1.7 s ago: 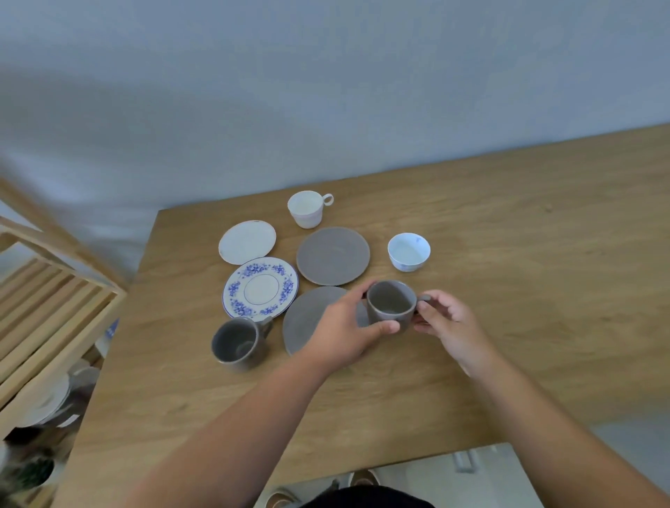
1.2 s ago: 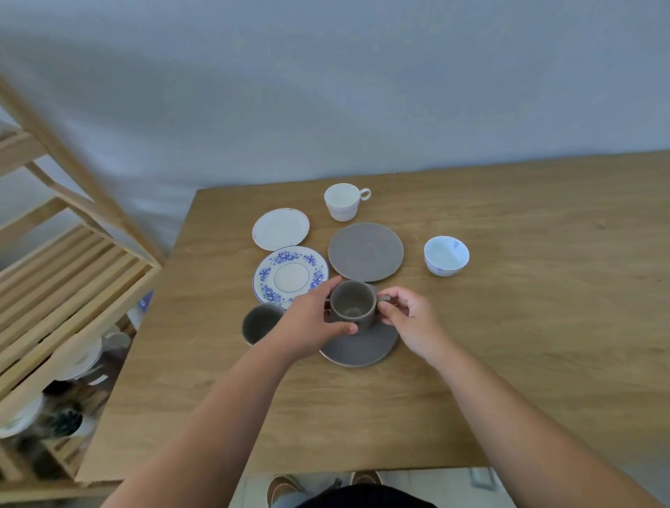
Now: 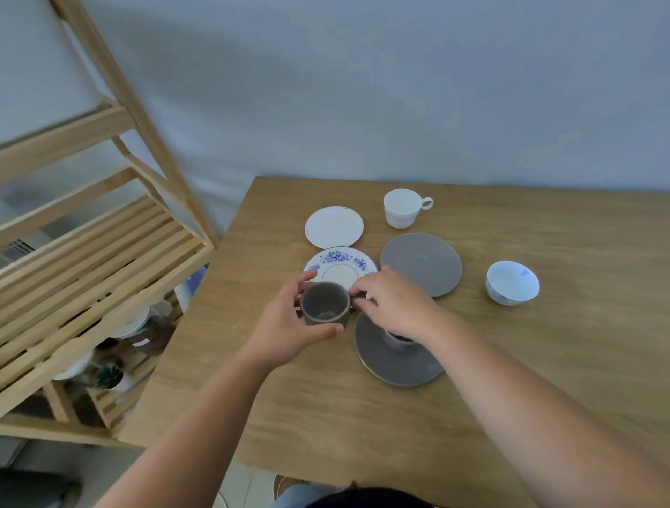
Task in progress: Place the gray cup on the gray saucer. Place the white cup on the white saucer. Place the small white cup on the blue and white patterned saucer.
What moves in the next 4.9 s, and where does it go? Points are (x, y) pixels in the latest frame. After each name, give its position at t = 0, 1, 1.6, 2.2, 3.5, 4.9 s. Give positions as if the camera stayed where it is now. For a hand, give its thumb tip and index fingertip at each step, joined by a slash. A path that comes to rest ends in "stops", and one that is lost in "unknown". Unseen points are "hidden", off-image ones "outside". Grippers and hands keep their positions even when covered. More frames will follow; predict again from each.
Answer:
gray cup: (326, 305) (423, 247) stops
white cup with handle: (402, 207) (402, 207) (399, 204) (336, 213) stops
small white handleless cup: (511, 283) (511, 283) (511, 283) hidden (509, 277) (340, 269)
left hand: (342, 330)/(318, 274) (430, 256)/(414, 214) (401, 215)/(387, 195) (337, 227)/(327, 203) (498, 298)/(514, 268) (315, 293)/(305, 272)
right hand: (353, 296)/(346, 300) (454, 241)/(440, 227) (424, 199)/(416, 200) (357, 210)/(353, 210) (502, 311)/(508, 267) (378, 281)/(375, 269)

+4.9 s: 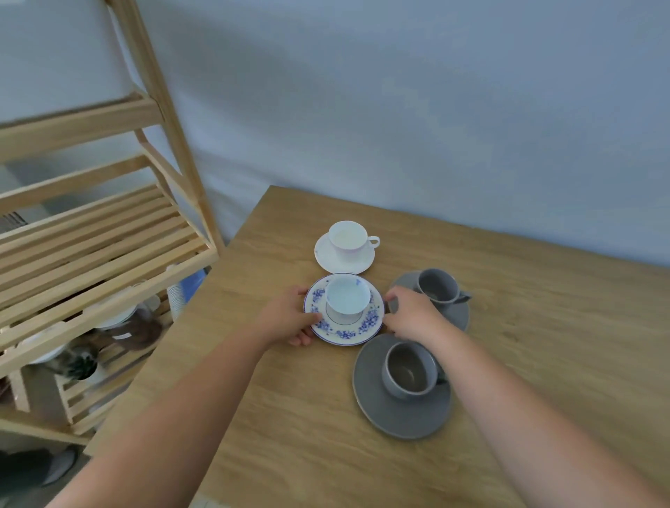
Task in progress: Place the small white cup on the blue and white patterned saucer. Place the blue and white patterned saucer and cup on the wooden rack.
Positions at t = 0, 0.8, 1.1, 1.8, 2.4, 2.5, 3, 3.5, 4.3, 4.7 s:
small white handleless cup: (348, 297) (235, 292) (139, 300) (28, 314) (11, 311) (11, 312) (2, 283) outside outside outside
blue and white patterned saucer: (344, 312) (231, 310) (136, 316) (27, 324) (13, 322) (14, 322) (7, 292) (1, 272) outside outside
left hand: (319, 319)/(311, 294) (211, 333)/(195, 302) (114, 345)/(102, 318) (6, 356)/outside outside (4, 349)/outside (2, 320)/outside outside (27, 311)/(6, 300) (105, 315)/(114, 292)
right hand: (386, 317)/(384, 303) (280, 297)/(270, 284) (189, 295)/(180, 289) (79, 317)/(80, 302) (40, 342)/(72, 295) (38, 345)/(72, 290) (30, 307)/(67, 267) (33, 282)/(59, 255) (55, 300)/(64, 275) (146, 290)/(138, 288)

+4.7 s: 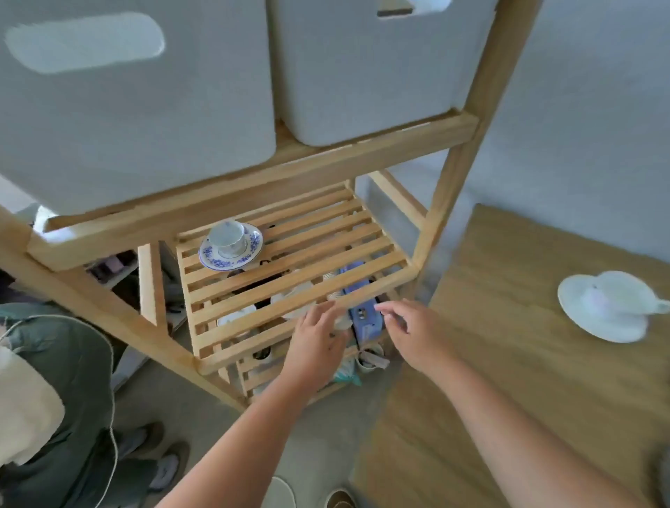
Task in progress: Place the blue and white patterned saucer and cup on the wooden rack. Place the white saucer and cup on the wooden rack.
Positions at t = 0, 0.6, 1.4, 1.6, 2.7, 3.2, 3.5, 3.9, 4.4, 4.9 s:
white cup with handle: (620, 296) (620, 296) (584, 296) (530, 293) (239, 295) (240, 288) stops
white saucer: (601, 310) (601, 310) (562, 310) (515, 308) (248, 308) (248, 301) stops
left hand: (342, 331)/(345, 306) (537, 333)/(525, 319) (540, 317)/(529, 300) (493, 322)/(479, 304) (236, 330)/(223, 322) (234, 321)/(213, 316) (325, 338)/(320, 318) (520, 431)/(534, 422) outside/(659, 472) (637, 495)/(616, 460)
right hand: (387, 314)/(373, 309) (609, 365)/(617, 359) (598, 337)/(598, 331) (548, 331)/(546, 323) (278, 310)/(275, 304) (277, 301)/(282, 291) (369, 318)/(360, 308) (573, 487)/(560, 471) outside outside

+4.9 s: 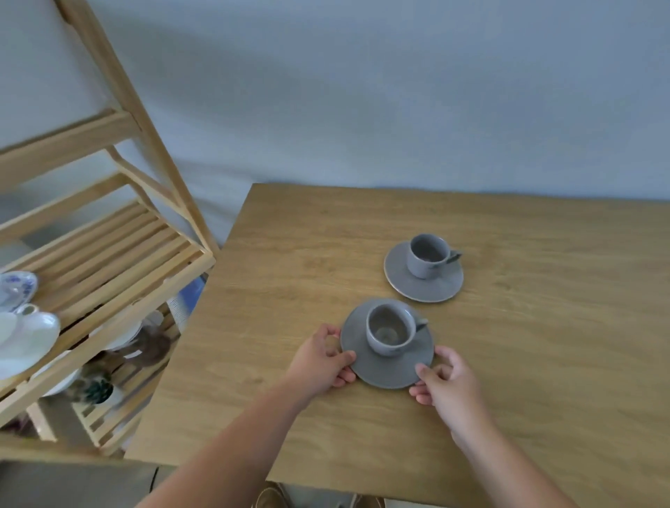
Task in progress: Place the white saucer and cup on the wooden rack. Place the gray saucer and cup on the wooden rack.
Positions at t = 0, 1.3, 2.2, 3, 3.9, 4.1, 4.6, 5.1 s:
gray cup: (389, 329) (114, 268) (92, 249) (77, 230) stops
gray saucer: (387, 345) (137, 285) (120, 267) (106, 244) stops
left hand: (353, 354)/(345, 337) (112, 309)/(104, 305) (111, 287)/(81, 284) (102, 267)/(70, 262) (189, 291)/(175, 268) (278, 310)/(273, 285) (395, 287)/(378, 272) (397, 289)/(383, 265)
right hand: (418, 365)/(429, 345) (166, 275)/(170, 264) (130, 279)/(153, 243) (118, 251)/(136, 231) (228, 284)/(216, 281) (323, 310)/(312, 306) (462, 311)/(463, 307) (449, 294)/(452, 290)

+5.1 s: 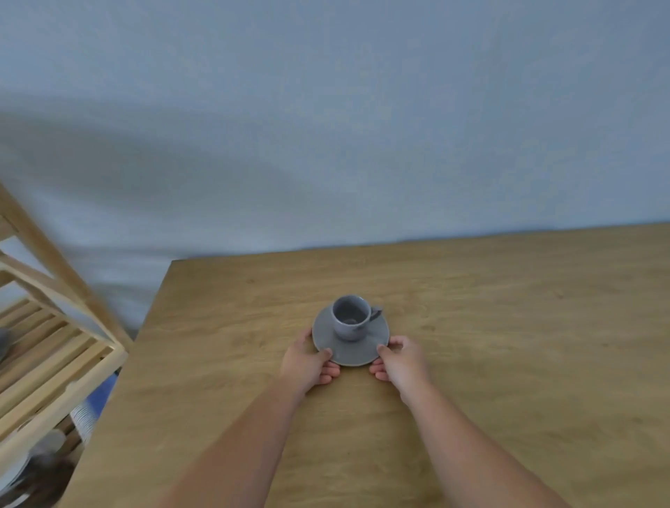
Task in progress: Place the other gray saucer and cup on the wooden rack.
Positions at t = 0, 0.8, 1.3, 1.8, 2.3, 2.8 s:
gray cup: (351, 317) (190, 362) (65, 390) (0, 391) outside outside
gray saucer: (351, 335) (196, 381) (76, 406) (14, 405) (6, 409) (6, 400)
left hand: (330, 352)/(314, 328) (170, 416)/(149, 394) (38, 451)/(13, 436) outside outside outside
right hand: (380, 347)/(383, 342) (232, 378)/(234, 370) (120, 393)/(121, 389) (57, 387)/(59, 381) (47, 387)/(45, 382) (45, 381)/(48, 374)

